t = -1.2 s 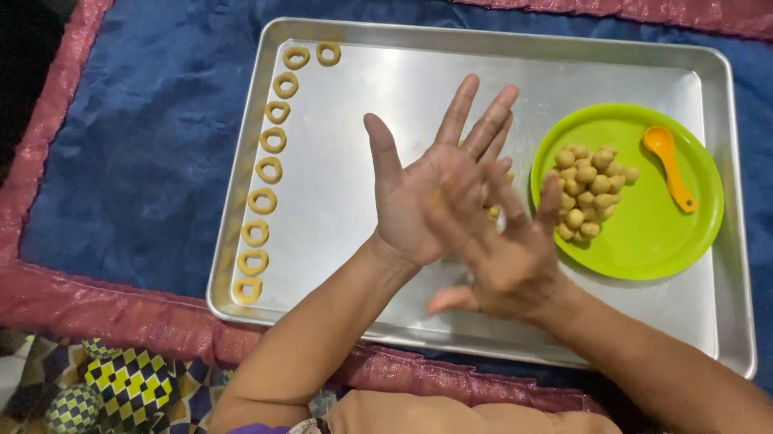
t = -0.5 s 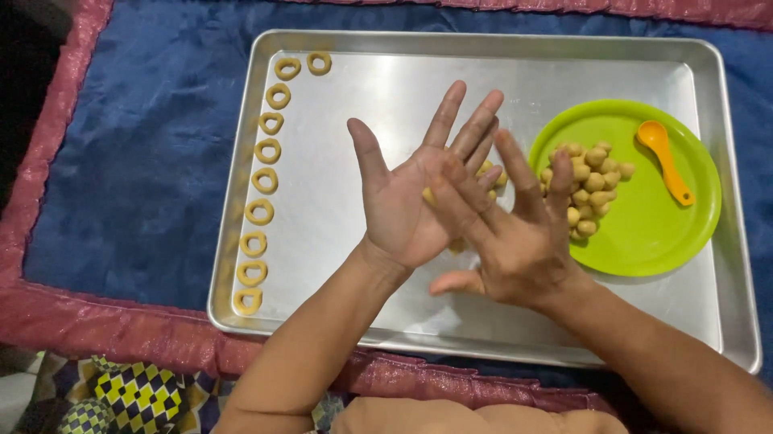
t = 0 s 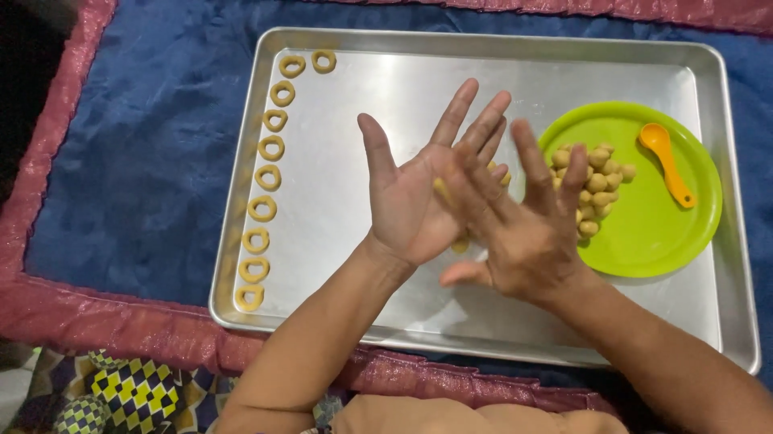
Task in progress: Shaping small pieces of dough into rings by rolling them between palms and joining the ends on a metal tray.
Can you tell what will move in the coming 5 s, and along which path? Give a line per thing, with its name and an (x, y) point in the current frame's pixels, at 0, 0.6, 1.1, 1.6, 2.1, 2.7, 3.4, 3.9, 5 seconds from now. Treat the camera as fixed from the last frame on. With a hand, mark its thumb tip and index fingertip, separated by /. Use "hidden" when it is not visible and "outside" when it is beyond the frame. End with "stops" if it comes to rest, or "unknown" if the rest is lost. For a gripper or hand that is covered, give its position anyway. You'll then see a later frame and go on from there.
small yellow dough piece: (441, 187) hidden hidden (439, 185) (439, 181) (426, 193) (428, 192) (433, 186) (493, 185)
left hand: (358, 122)/(475, 85) (365, 121)/(485, 90) (362, 122)/(476, 92) (368, 121)/(486, 93) (369, 119)/(489, 90) (373, 123)/(489, 100) (374, 122)/(500, 98) (373, 124)/(503, 99) (447, 131)/(520, 129)
right hand: (435, 276)/(435, 168) (437, 324)/(412, 232) (432, 318)/(414, 228) (443, 282)/(435, 174) (432, 289)/(432, 177) (427, 298)/(414, 200) (426, 297)/(418, 200) (429, 296)/(429, 188) (488, 193)/(491, 183)

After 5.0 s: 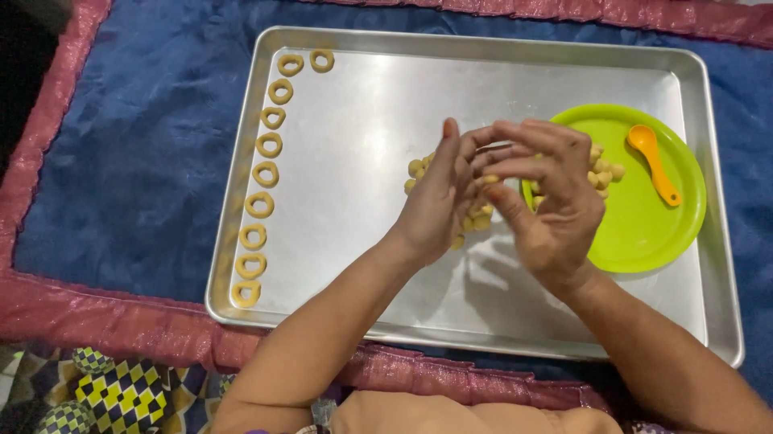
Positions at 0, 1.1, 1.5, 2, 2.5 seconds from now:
small yellow dough piece: (489, 181) (504, 166) (492, 168) (416, 110) (316, 87)
left hand: (444, 127)/(515, 128) (485, 159)/(481, 142) (480, 167)/(488, 150) (407, 115)/(406, 86) (292, 78)/(297, 59)
right hand: (484, 188)/(487, 179) (523, 155)/(513, 144) (498, 152)/(498, 144) (425, 103)/(422, 98) (326, 81)/(325, 80)

